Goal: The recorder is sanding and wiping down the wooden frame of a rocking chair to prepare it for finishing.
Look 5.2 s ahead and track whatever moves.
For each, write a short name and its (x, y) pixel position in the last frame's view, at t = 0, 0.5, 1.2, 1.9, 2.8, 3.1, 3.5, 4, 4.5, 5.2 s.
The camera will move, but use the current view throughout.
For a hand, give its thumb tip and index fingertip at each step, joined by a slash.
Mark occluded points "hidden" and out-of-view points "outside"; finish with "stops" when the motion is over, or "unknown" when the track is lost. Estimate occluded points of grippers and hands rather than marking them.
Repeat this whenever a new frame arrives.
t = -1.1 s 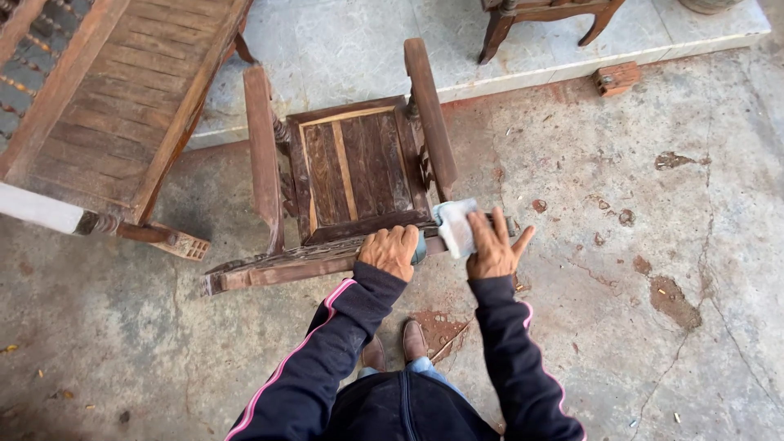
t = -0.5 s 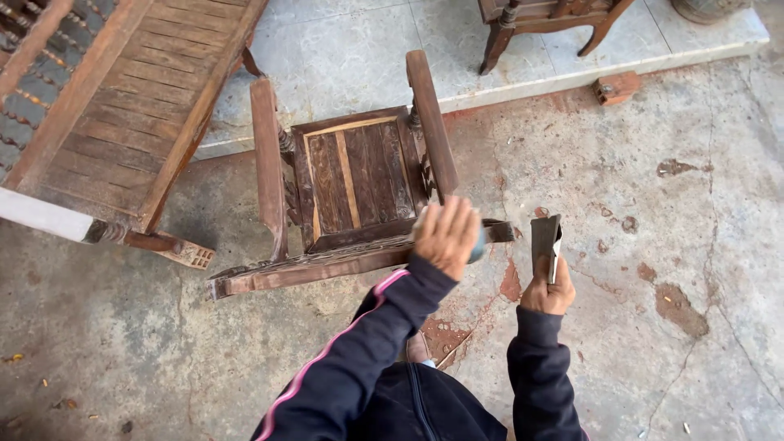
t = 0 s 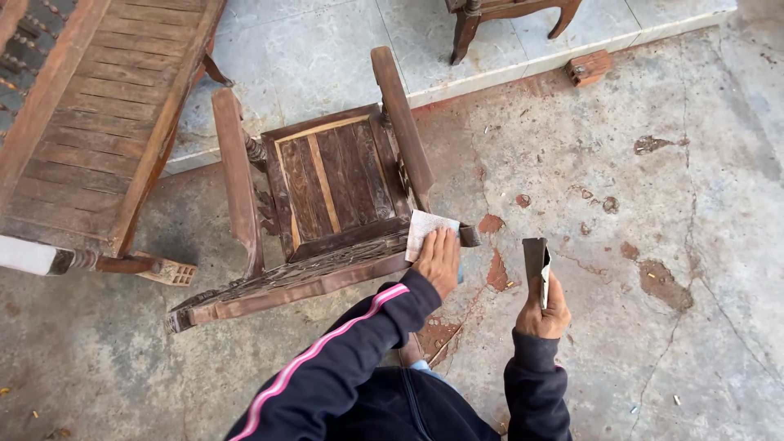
folded white-backed sandpaper: (537, 269) (541, 268) (565, 281) (443, 240) (370, 277) (399, 265) (451, 260) (449, 250) (380, 289) (390, 257)
teal sanding pad: (441, 241) (433, 242) (418, 232) (375, 260) (315, 276) (317, 279) (316, 281) stops
left hand: (452, 254)/(453, 231) (447, 268)/(449, 243) (434, 251)/(433, 225) (359, 270)/(366, 236) (308, 283)/(305, 253) (310, 281)/(308, 256) (310, 282)/(307, 258) (310, 289)/(308, 265) stops
right hand: (541, 279)/(545, 269) (540, 280)/(542, 271) (563, 292)/(566, 283) (470, 261)/(457, 228) (418, 285)/(397, 255) (436, 286)/(426, 251) (459, 279)/(453, 245) (451, 268)/(446, 244) (402, 303)/(384, 275) (411, 283)/(397, 250)

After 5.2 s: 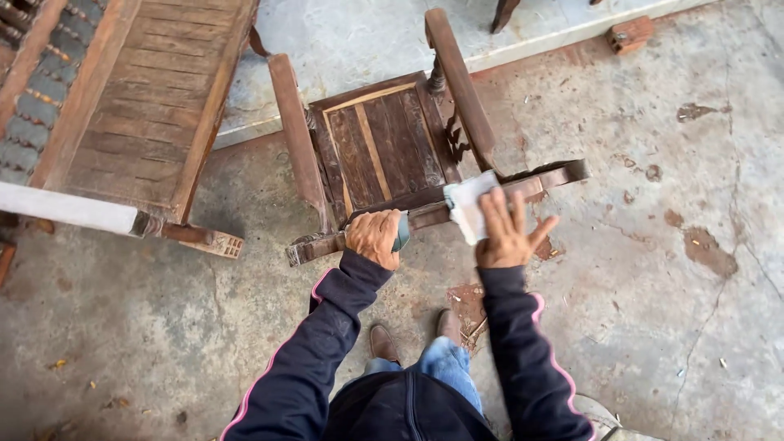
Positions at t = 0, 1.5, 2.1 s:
folded white-backed sandpaper: (472, 205) (494, 208) (492, 197)
right hand: (491, 231)/(481, 196) (509, 228)/(513, 199) (488, 214)/(494, 189)

